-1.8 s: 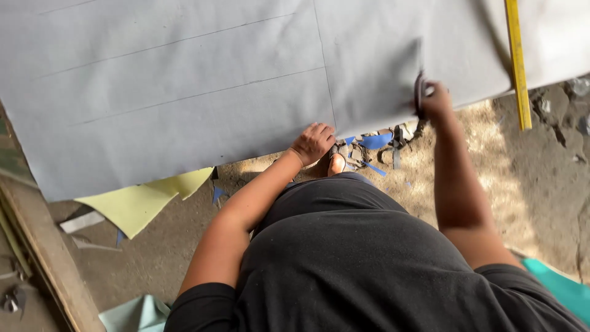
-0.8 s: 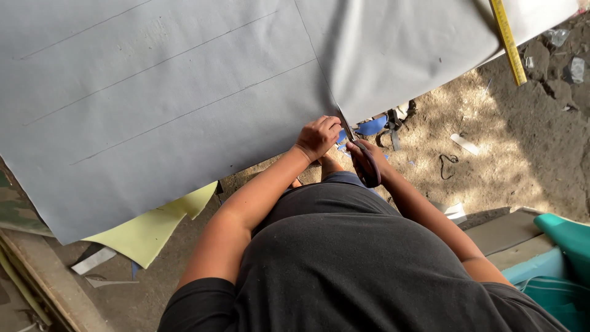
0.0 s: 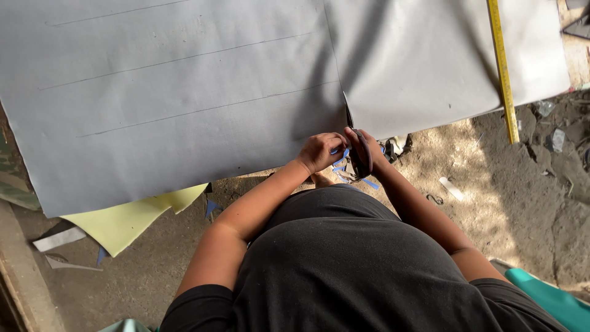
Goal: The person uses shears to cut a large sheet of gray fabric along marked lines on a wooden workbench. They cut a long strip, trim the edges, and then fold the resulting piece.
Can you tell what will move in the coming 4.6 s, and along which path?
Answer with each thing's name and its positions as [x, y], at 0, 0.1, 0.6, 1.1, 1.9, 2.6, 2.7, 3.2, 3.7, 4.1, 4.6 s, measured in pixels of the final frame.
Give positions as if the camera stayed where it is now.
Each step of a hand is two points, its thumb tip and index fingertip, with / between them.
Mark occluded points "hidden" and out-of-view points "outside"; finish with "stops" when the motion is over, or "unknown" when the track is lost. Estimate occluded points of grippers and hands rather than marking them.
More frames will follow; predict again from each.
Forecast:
large dark-handled shears: [354, 136] [354, 132] [350, 98] [341, 59] [334, 8] [375, 70] [375, 70] [362, 77] [335, 84] [301, 92] [248, 104]
large gray fabric sheet: [277, 83] [272, 85] [268, 80] [270, 78] [283, 42] [305, 53] [305, 53] [304, 49] [301, 37] [295, 30] [276, 30]
left hand: [345, 149]/[341, 151] [346, 150]/[341, 152] [342, 150]/[339, 149] [331, 151]/[331, 151] [315, 145]/[316, 144] [348, 109]/[340, 118] [347, 106]/[340, 117] [351, 107]/[344, 114] [354, 108]/[349, 111] [362, 113]/[358, 114] [371, 119]/[367, 119]
right hand: [343, 128]/[346, 142] [344, 119]/[348, 133] [340, 88]/[346, 105] [327, 40]/[334, 62] outside/[326, 17] [373, 83]/[373, 82] [373, 82]/[374, 80] [360, 89]/[360, 88] [333, 95]/[337, 93] [296, 107]/[302, 101] [242, 119]/[251, 111]

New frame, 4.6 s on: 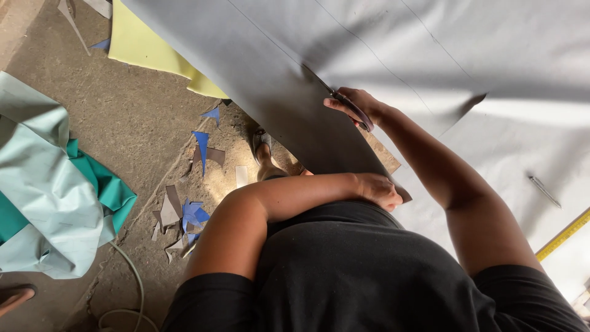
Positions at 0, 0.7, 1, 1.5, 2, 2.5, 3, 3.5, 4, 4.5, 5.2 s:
large dark-handled shears: [341, 99] [333, 94] [324, 84] [271, 36] outside outside [410, 135] [413, 239] [435, 220] [409, 222] [339, 203]
large gray fabric sheet: [424, 83] [391, 47] [380, 37] [438, 138] stops
long gray fabric strip: hidden hidden hidden hidden hidden [253, 72] [255, 70] [265, 74] [376, 208] [360, 221] [284, 211]
left hand: [393, 209]/[389, 205] [329, 140]/[344, 108] [328, 142]/[343, 114] [325, 136]/[342, 108] [325, 139]/[342, 110] [331, 147]/[349, 116] [349, 148]/[365, 118] [375, 167]/[376, 155] [365, 195]/[363, 189] [360, 203]/[359, 197] [277, 191]/[289, 190]
right hand: [325, 103]/[335, 104] [323, 99]/[331, 98] [311, 89]/[319, 88] [256, 39]/[271, 43] outside outside [396, 128]/[403, 131] [403, 230]/[412, 227] [406, 224]/[426, 208] [367, 235]/[393, 210] [293, 207]/[331, 186]

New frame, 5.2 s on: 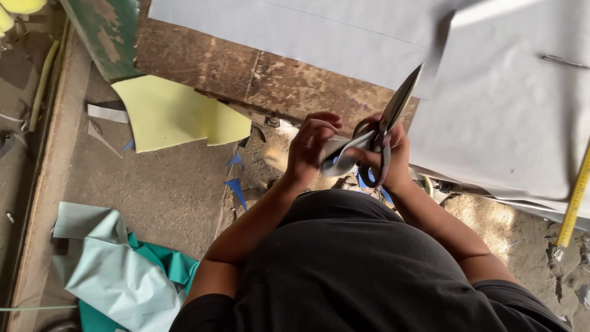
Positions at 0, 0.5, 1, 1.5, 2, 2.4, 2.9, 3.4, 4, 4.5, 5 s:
large dark-handled shears: [384, 127] [319, 135] [299, 149] [305, 154] [316, 155] [288, 166] [261, 174] [280, 165] [360, 73] [352, 48] [323, 28]
long gray fabric strip: [341, 155] [264, 153] [246, 160] [253, 165] [257, 166] [236, 186] [230, 191] [226, 185] [317, 126] [249, 79] [212, 2]
left hand: [329, 131]/[338, 132] [243, 143]/[251, 137] [222, 146]/[231, 143] [230, 148]/[239, 149] [240, 153]/[241, 148] [238, 159]/[239, 158] [233, 167]/[235, 164] [225, 156]/[229, 156] [291, 155]/[290, 141] [159, 85]/[153, 77] [147, 11]/outside
right hand: [347, 152]/[370, 119] [286, 149]/[310, 124] [266, 161]/[289, 133] [277, 163]/[297, 139] [283, 157]/[307, 139] [271, 183]/[280, 152] [255, 194]/[256, 162] [266, 182]/[268, 157] [330, 110]/[332, 79] [347, 70]/[343, 49] [326, 27]/[318, 14]

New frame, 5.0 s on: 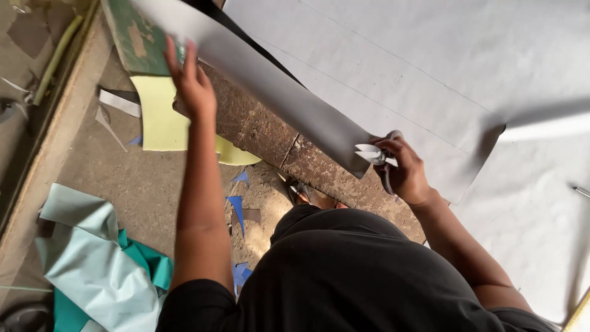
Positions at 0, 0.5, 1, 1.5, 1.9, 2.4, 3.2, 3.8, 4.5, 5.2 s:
large dark-handled shears: [381, 158] [380, 186] [404, 205] [416, 212] [438, 235] [417, 227] [412, 223] [404, 210] [400, 204] [397, 198]
long gray fabric strip: [272, 92] [288, 107] [331, 130] [347, 150] [350, 151] [349, 147] [346, 147] [344, 148] [341, 148] [340, 145]
left hand: [197, 67]/[190, 38] [341, 158]/[336, 136] [371, 179]/[367, 155] [368, 184]/[373, 172] [390, 208]/[378, 171] [388, 211]/[382, 172] [388, 212]/[382, 173] [388, 213]/[378, 171] [390, 214]/[376, 171] [387, 215]/[373, 172]
right hand: [382, 155]/[379, 145] [380, 184]/[377, 179] [405, 208]/[403, 198] [415, 218]/[414, 207] [432, 240]/[431, 231] [405, 228]/[408, 225] [399, 222]/[406, 223] [391, 212]/[401, 210] [387, 204]/[396, 203] [379, 198]/[390, 196]

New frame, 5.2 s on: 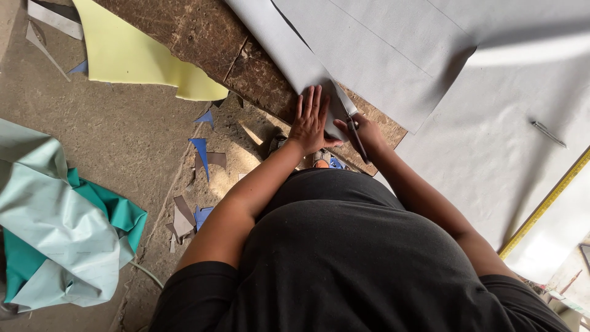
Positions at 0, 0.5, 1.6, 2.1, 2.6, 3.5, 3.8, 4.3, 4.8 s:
large dark-handled shears: [351, 124] [344, 117] [387, 109] [481, 97] outside [489, 111] [485, 107] [467, 98] [433, 76]
large gray fabric sheet: [452, 83] [452, 83] [452, 83] [452, 83] [452, 83] [450, 66] [443, 65] [442, 56] [441, 37]
long gray fabric strip: [290, 57] [290, 56] [297, 65] [362, 39] outside [589, 122] stops
left hand: [342, 146]/[329, 96] [342, 148]/[328, 97] [299, 44]/[254, 28] [439, 84]/[441, 87] [407, 108]/[415, 96] [419, 116]/[417, 118] [419, 118]/[419, 121] [431, 126]/[430, 124] [434, 134]/[437, 131]
right hand: [331, 123]/[345, 124] [326, 115]/[340, 116] [373, 109]/[377, 110] [505, 87]/[461, 75] outside [478, 114]/[474, 117] [473, 111]/[470, 114] [453, 104]/[455, 107] [419, 82]/[424, 86]

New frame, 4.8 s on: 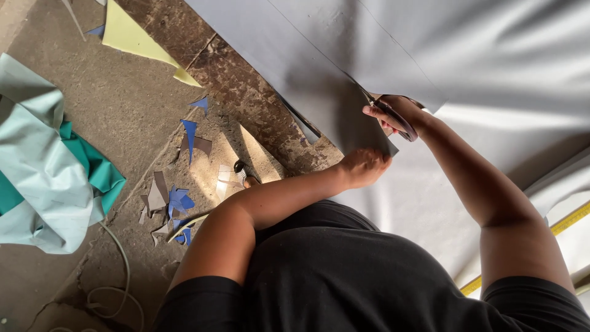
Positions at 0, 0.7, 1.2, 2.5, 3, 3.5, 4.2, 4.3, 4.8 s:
large dark-handled shears: [381, 106] [314, 44] [311, 38] outside outside outside [481, 151] [477, 147] [442, 115]
large gray fabric sheet: [424, 74] [433, 47] [414, 15] [414, 15] [414, 15] [414, 15] [441, 97] [435, 97] [424, 89]
long gray fabric strip: hidden [328, 107] [276, 46] [242, 24] [238, 16] [232, 9] [250, 27] stops
left hand: [379, 165]/[382, 163] [376, 185]/[377, 185] [296, 113]/[305, 92] [281, 115]/[299, 92] [284, 120]/[305, 94] [292, 104]/[290, 92] [412, 114]/[414, 108] [417, 107]/[416, 101] [417, 125]/[420, 115]
right hand: [363, 109]/[375, 115] [293, 44]/[324, 55] [290, 36]/[307, 47] outside outside outside [474, 139]/[463, 161] [471, 135]/[458, 158] [449, 105]/[422, 113]

